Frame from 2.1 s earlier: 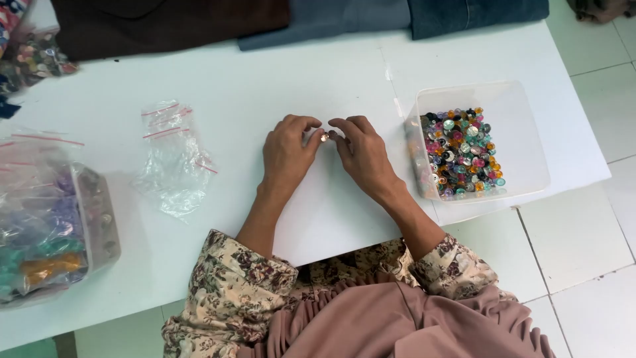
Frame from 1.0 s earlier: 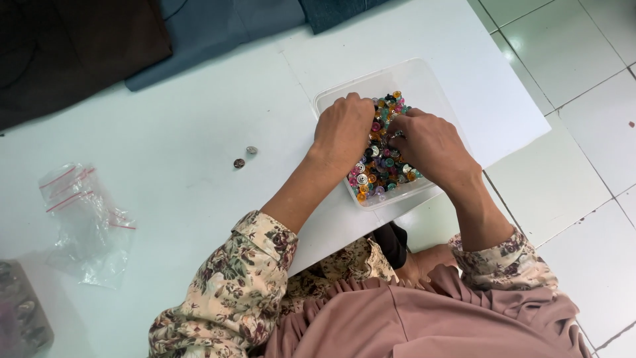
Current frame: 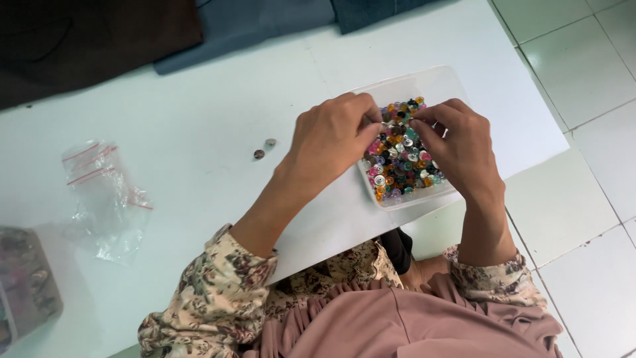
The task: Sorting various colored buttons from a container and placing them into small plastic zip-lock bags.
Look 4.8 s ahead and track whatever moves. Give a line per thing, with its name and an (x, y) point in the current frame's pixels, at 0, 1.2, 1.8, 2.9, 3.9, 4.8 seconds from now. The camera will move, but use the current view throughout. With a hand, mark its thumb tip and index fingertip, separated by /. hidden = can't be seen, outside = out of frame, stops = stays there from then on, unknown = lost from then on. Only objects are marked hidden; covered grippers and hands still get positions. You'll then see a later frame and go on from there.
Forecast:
left hand: (375, 127)/(372, 122) (248, 164)/(240, 153) (391, 146)/(393, 142) (390, 144)/(387, 149) (261, 196)/(258, 193) (343, 169)/(345, 158)
right hand: (416, 122)/(417, 116) (276, 170)/(270, 155) (423, 113)/(420, 108) (418, 126)/(410, 119) (283, 188)/(271, 182) (374, 159)/(366, 148)

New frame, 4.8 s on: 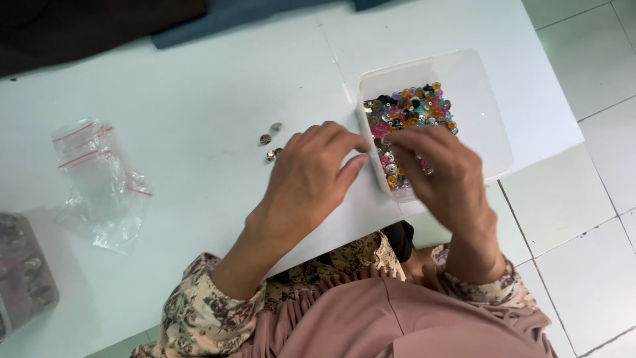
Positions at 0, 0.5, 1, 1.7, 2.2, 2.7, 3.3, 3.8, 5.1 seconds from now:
silver metal button: hidden hidden hidden hidden hidden (429, 148) (285, 198) (282, 190) (281, 189)
silver metal button: hidden hidden hidden hidden hidden (454, 85) (306, 198) (295, 186) (292, 188)
left hand: (362, 159)/(364, 147) (397, 136)/(397, 146) (396, 143)/(395, 145) (421, 140)/(417, 142) (422, 136)/(417, 139) (428, 150)/(439, 145) (286, 206)/(278, 195) (287, 197)/(274, 185) (429, 152)/(424, 159)
right hand: (395, 149)/(387, 136) (426, 143)/(418, 131) (428, 138)/(422, 124) (448, 97)/(447, 91) (445, 98)/(444, 93) (458, 91)/(460, 84) (310, 200)/(300, 194) (301, 189)/(297, 181) (444, 133)/(441, 128)

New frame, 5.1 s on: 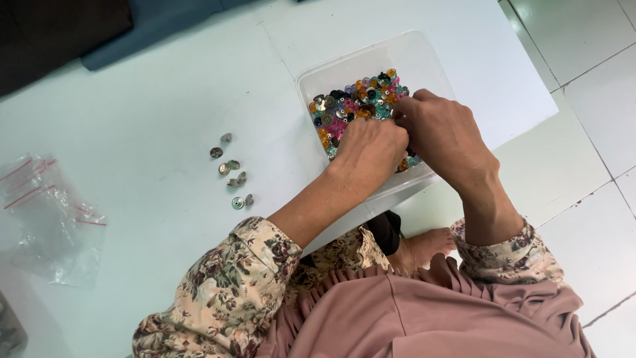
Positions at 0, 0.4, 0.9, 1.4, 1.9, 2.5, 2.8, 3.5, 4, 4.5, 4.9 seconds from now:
silver metal button: hidden hidden (399, 96) (238, 169) (221, 131) (218, 129) stops
small clear zip-lock bag: (48, 224) (48, 224) (48, 224) (48, 224) (48, 224) (48, 224) (48, 224) (41, 222) (133, 144) (158, 149) (160, 151)
left hand: (391, 146)/(387, 154) (394, 145)/(390, 154) (395, 141)/(395, 148) (194, 158)/(190, 151) (202, 143)/(198, 138) (81, 219)/(68, 208) (36, 244)/(2, 240) (36, 248)/(11, 241) (126, 156)/(123, 139) (158, 152)/(144, 153) (167, 151)/(150, 158)
right hand: (402, 126)/(399, 121) (401, 107)/(400, 104) (405, 97)/(405, 93) (246, 173)/(237, 169) (227, 132)/(223, 126) (131, 188)/(121, 184) (70, 234)/(51, 221) (33, 213)/(23, 171) (155, 142)/(141, 123) (160, 158)/(154, 144) (160, 181)/(155, 154)

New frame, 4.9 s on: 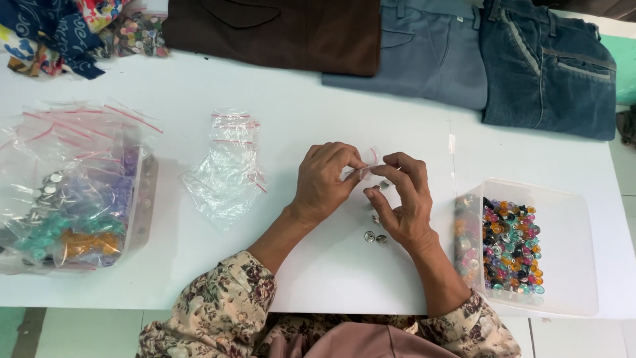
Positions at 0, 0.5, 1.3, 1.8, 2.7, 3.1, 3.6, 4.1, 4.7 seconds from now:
silver metal button: (376, 190) (376, 190) (376, 190) (376, 190) (385, 170) (390, 158) hidden hidden hidden
left hand: (364, 169)/(358, 168) (375, 187)/(373, 159) (369, 201)/(369, 160) (374, 193)/(370, 157) stops
right hand: (366, 189)/(373, 170) (369, 184)/(373, 183) (403, 161)/(399, 154) (392, 169)/(389, 165) (381, 172)/(381, 162) (393, 161)/(393, 154) (388, 171)/(387, 162) (394, 166)/(389, 159) (378, 183)/(381, 174)

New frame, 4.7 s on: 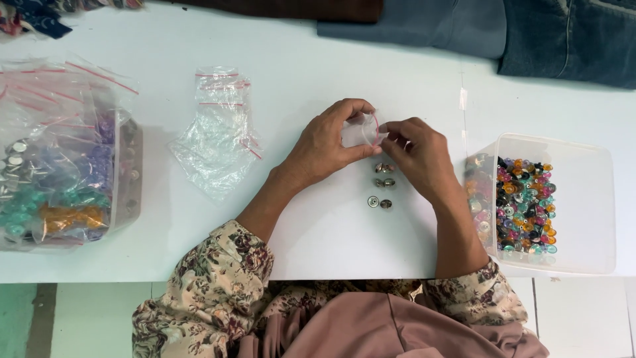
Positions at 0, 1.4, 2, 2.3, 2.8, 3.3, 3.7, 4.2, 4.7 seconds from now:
silver metal button: (388, 168) (388, 166) (383, 141) hidden hidden hidden hidden hidden hidden
silver metal button: (389, 182) (389, 182) (389, 182) (389, 182) (389, 182) (389, 182) (390, 182) (405, 142) hidden
left hand: (380, 152)/(371, 111) (377, 154)/(371, 115) (381, 162)/(377, 123) (378, 156)/(372, 115) (380, 156)/(372, 112) (382, 158)/(375, 119) (375, 151)/(370, 115) (382, 160)/(377, 122) (375, 150)/(370, 112)
right hand: (382, 143)/(385, 133) (391, 170)/(390, 161) (387, 139)/(384, 131) (403, 141)/(403, 133) (387, 163)/(384, 150) (392, 148)/(395, 135) (392, 191)/(392, 172) (401, 151)/(407, 137) (395, 163)/(396, 155)

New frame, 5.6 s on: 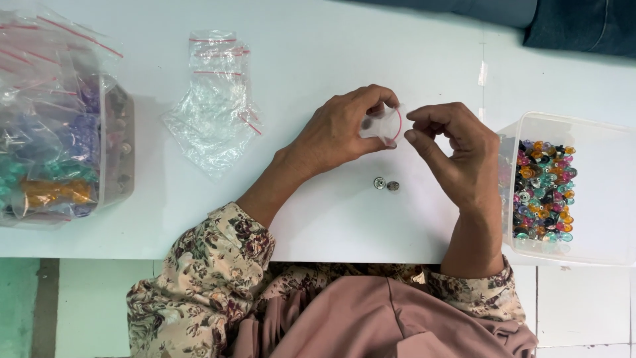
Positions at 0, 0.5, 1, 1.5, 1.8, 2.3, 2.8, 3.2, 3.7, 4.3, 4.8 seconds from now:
silver metal button: (379, 183) (379, 183) (379, 183) (379, 183) (376, 181) (416, 127) hidden hidden hidden hidden hidden
silver metal button: (393, 186) (398, 182) (410, 124) hidden hidden hidden hidden hidden hidden hidden hidden
small clear zip-lock bag: (382, 124) (370, 103) (383, 126) (367, 103) (367, 101) (382, 124) (380, 105) (387, 111) (410, 89) (410, 87) (389, 90)
left hand: (395, 147)/(393, 106) (386, 127)/(379, 87) (396, 149)/(393, 108) (383, 124)/(377, 80) (382, 127)/(376, 87) (392, 149)/(392, 105) (385, 101)/(399, 80) (382, 92)/(409, 83) (392, 130)/(389, 112) (391, 110)/(387, 104) (396, 103)/(396, 99)
right hand: (406, 133)/(411, 119) (400, 190)/(387, 177) (411, 133)/(416, 127) (387, 180)/(383, 165) (378, 186)/(369, 182) (410, 137)/(415, 132) (413, 115)/(423, 95) (382, 134)/(391, 122) (398, 117)/(403, 109) (392, 124)/(396, 121) (403, 114)/(399, 105)

